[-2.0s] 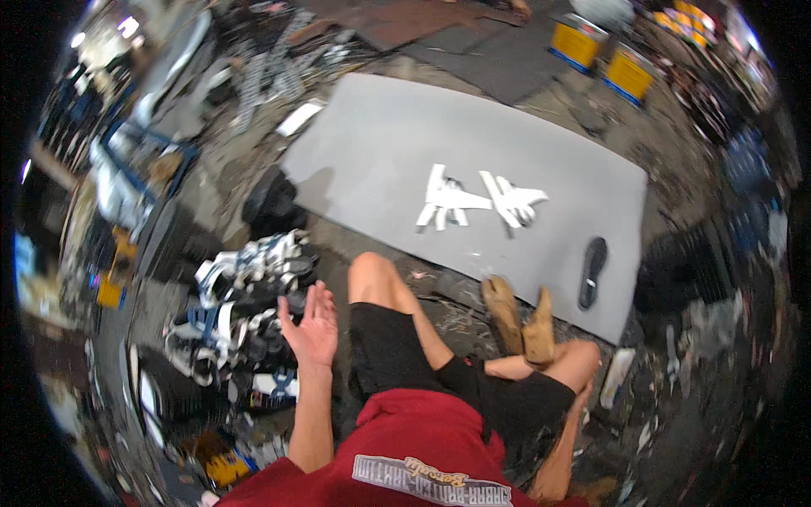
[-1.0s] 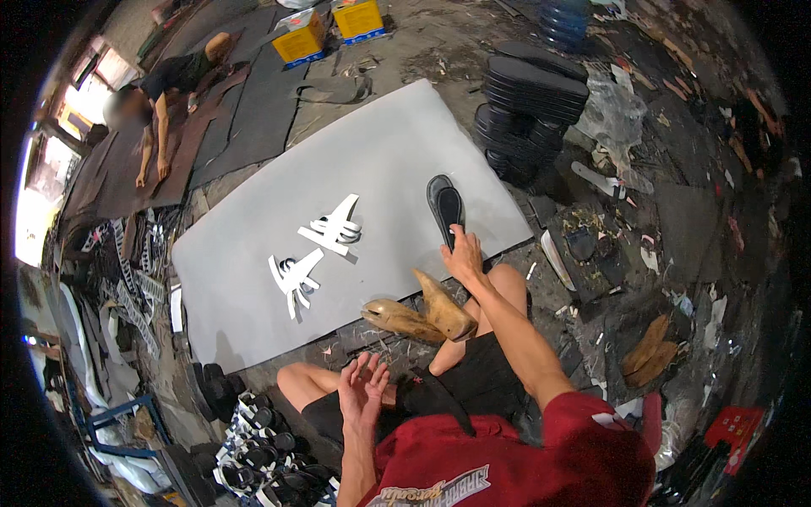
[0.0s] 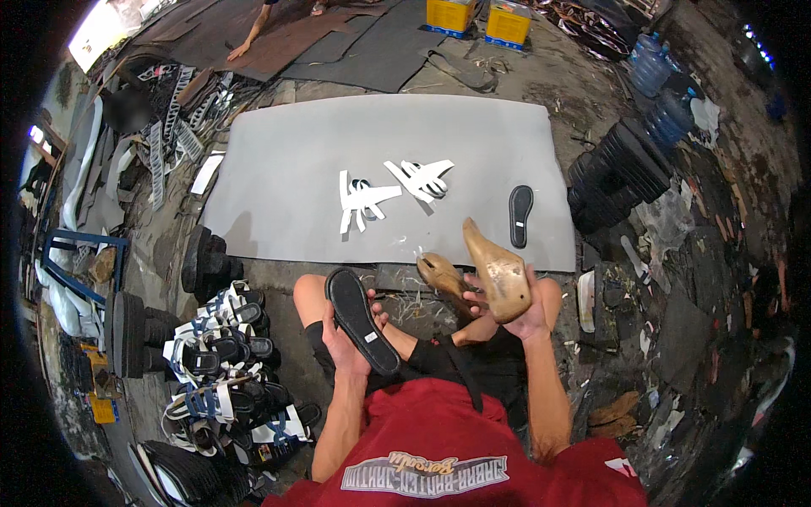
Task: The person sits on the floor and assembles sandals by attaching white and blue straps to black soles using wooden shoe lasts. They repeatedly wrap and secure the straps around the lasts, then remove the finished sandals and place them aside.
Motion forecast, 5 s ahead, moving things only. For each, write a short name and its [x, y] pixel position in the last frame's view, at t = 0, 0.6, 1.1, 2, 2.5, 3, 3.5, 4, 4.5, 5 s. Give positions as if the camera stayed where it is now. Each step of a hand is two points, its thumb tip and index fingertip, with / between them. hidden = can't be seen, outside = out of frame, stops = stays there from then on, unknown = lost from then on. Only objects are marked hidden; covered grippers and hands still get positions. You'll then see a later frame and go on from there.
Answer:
black sandal sole: [361, 321] [334, 285] [330, 281] [338, 281] [405, 345] [400, 352] hidden hidden hidden hidden
wooden shoe last: [498, 273] [378, 308] [382, 307] [387, 311] [430, 369] [425, 358] [330, 348] [339, 347] [333, 349] [325, 343]
white and blue sandal straps: [421, 179] [421, 179] [421, 179] [421, 179] [421, 179] [421, 179] [421, 179] [441, 179] [462, 186] [355, 242]
left hand: [331, 300]/[360, 285] [351, 299]/[384, 279] [357, 284]/[387, 269] [364, 297]/[404, 278] [430, 346]/[459, 344] [450, 397]/[409, 350] [355, 363]/[341, 352] [360, 370]/[335, 356] [353, 360]/[312, 350] [364, 279]/[369, 273]
right hand: [521, 268]/[485, 262] [397, 348]/[408, 296] [403, 361]/[421, 294] [406, 380]/[432, 326] [410, 289]/[421, 294] [400, 291]/[423, 301] [408, 203]/[418, 194] [433, 198]/[434, 188] [471, 200]/[470, 197] [464, 270]/[468, 266]

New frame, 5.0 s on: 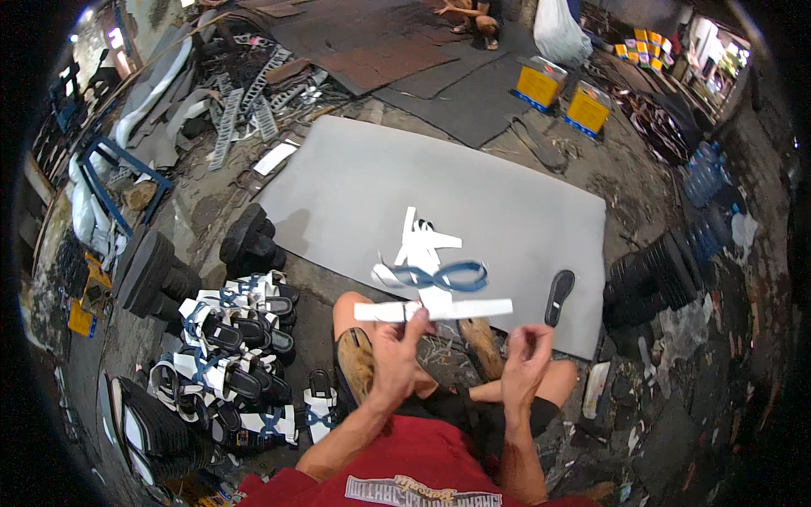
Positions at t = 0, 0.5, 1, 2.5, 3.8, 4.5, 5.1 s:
wooden shoe last: [357, 363] [357, 363] [357, 363] [357, 363] [363, 373] [422, 412] [422, 407]
white and blue sandal straps: [431, 281] [496, 316] [501, 342] [473, 401] [482, 357] [427, 380] [423, 381]
left hand: [426, 316]/[431, 311] [452, 342]/[459, 345] [439, 354]/[449, 357] [431, 425]/[432, 426] [383, 387]/[360, 382] [435, 431]/[414, 393] [425, 414]/[412, 395]
right hand: [512, 332]/[514, 329] [481, 350]/[473, 361] [478, 369]/[467, 377] [451, 434]/[449, 433] [479, 385]/[485, 389] [436, 412]/[438, 413] [431, 413]/[433, 415]

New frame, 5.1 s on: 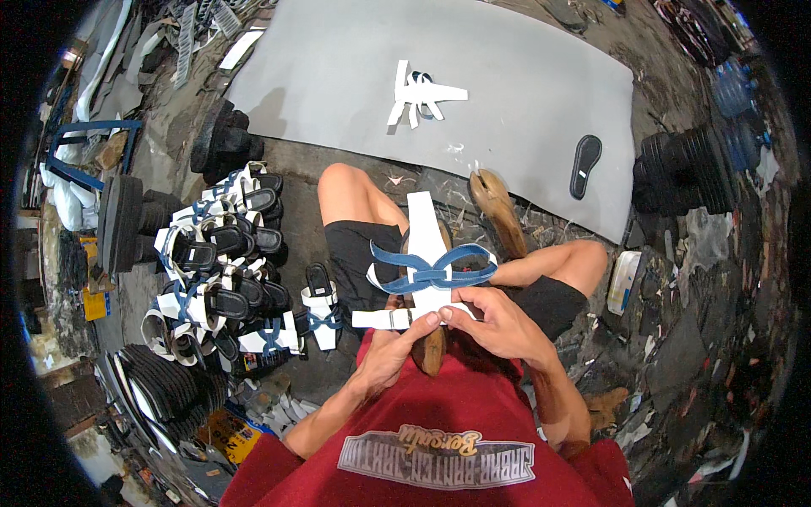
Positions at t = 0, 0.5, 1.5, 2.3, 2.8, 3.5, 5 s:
black sandal sole: hidden [421, 260] [434, 299] [419, 169] [478, 190] [499, 187] [536, 194]
wooden shoe last: [431, 304] [404, 296] [405, 322] [469, 250] [513, 202] [533, 206] [572, 221]
white and blue sandal straps: [428, 273] [374, 259] [325, 329] [458, 211] [541, 165] [563, 168] [619, 203]
left hand: [435, 314]/[419, 286] [344, 299]/[386, 288] [297, 326]/[386, 311] [470, 265]/[442, 237] [473, 231]/[464, 225] [473, 228]/[478, 249] [523, 291]/[529, 206]
right hand: [442, 314]/[445, 313] [475, 304]/[470, 320] [419, 372]/[426, 314] [443, 305]/[459, 252] [511, 263]/[547, 208] [538, 263]/[573, 204] [594, 324]/[616, 236]

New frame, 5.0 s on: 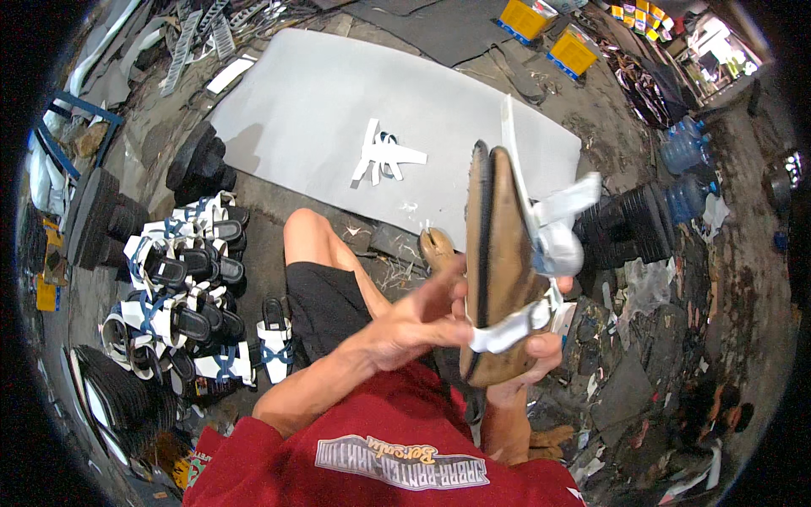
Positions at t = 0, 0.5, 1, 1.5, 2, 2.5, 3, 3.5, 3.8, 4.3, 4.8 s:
black sandal sole: [476, 247] [417, 221] [429, 305] [427, 303] [423, 311] [419, 319] [412, 316] [393, 298] [395, 293] [397, 293] [424, 296]
wooden shoe last: [502, 266] [440, 279] [432, 358] [424, 362] [422, 361] [417, 365] [415, 374] [405, 359] stops
white and blue sandal straps: [542, 253] [442, 263] [443, 347] [438, 358] [436, 369] [434, 377] [432, 366] [411, 347] [412, 342] [413, 340] [403, 338]
left hand: [464, 320]/[470, 258] [444, 302]/[432, 279] [431, 388]/[430, 355] [424, 401]/[411, 351] [418, 411]/[416, 365] [419, 418]/[417, 369] [422, 405]/[413, 364] [416, 394]/[405, 351] [412, 387]/[402, 338] [415, 340]/[412, 338] [405, 336]/[405, 337]
right hand: [523, 345]/[541, 280] [423, 336]/[485, 279] [470, 274]/[464, 271] [477, 283]/[468, 284] [472, 289]/[463, 305] [467, 301]/[457, 307] [426, 287]/[445, 301] [471, 303]/[474, 293] [448, 322]/[451, 326] [451, 320]/[453, 328] [446, 355]/[442, 351]

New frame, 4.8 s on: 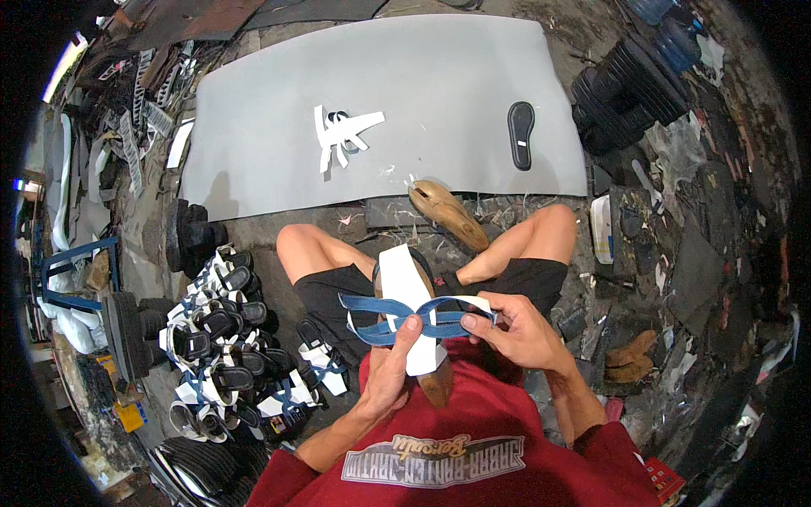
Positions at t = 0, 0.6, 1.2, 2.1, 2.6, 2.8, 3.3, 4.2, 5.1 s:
black sandal sole: [419, 264] [414, 266] [409, 307] [413, 279] [417, 281] [417, 281] [411, 283] [417, 289] [444, 310]
wooden shoe last: [422, 335] [415, 336] [399, 351] [404, 346] [409, 349] [409, 348] [405, 349] [403, 351] [419, 350]
white and blue sandal straps: [413, 318] [406, 317] [378, 342] [384, 328] [388, 329] [387, 329] [382, 320] [385, 327] [395, 346]
left hand: [413, 316]/[421, 312] [402, 314]/[417, 311] [335, 332]/[407, 325] [364, 321]/[412, 316] [365, 323]/[415, 320] [364, 324]/[414, 320] [356, 321]/[399, 315] [351, 316]/[411, 321] [377, 322]/[448, 328]
right hand: [464, 321]/[461, 316] [462, 324]/[460, 328] [431, 345]/[432, 353] [447, 351]/[466, 284] [457, 314]/[464, 306] [468, 300]/[463, 312] [449, 326]/[461, 312] [464, 328]/[466, 326] [446, 316]/[456, 281]

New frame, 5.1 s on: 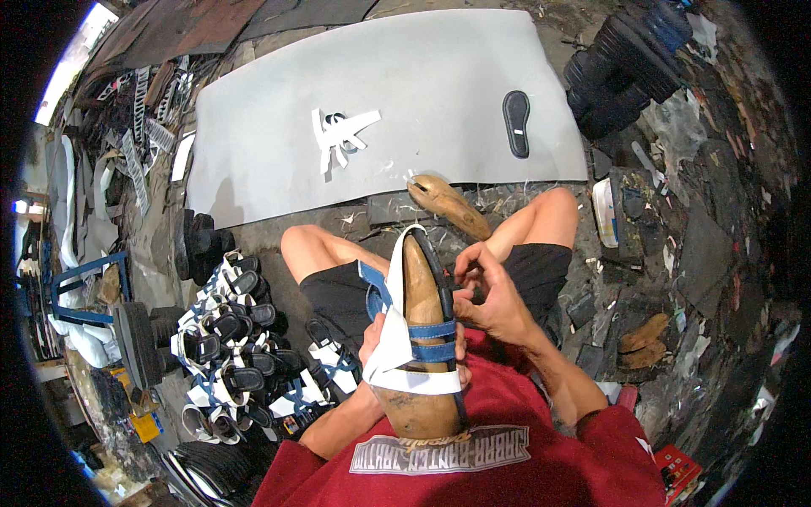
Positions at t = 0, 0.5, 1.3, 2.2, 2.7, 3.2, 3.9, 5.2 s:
black sandal sole: [445, 298] [445, 298] [446, 265] [420, 272] [418, 292] [424, 361] [446, 335] [430, 363]
wooden shoe last: [422, 340] [424, 338] [428, 340] [450, 329] [455, 342] [455, 343] [466, 353] [459, 352]
white and blue sandal straps: [398, 336] [400, 338] [410, 315] [457, 308] [457, 319] [465, 323] [472, 339] [464, 335]
left hand: [380, 313]/[450, 316] [375, 308]/[460, 320] [386, 308]/[442, 309] [470, 314]/[454, 292] [427, 315]/[440, 306] [432, 322]/[438, 321] [447, 327]/[466, 313] [440, 312]/[455, 297]
right hand: [446, 303]/[456, 269] [444, 276]/[416, 240] [470, 280]/[478, 284] [457, 284]/[439, 252] [429, 292]/[431, 285] [453, 290]/[454, 281] [460, 311]/[462, 301] [448, 312]/[453, 300]

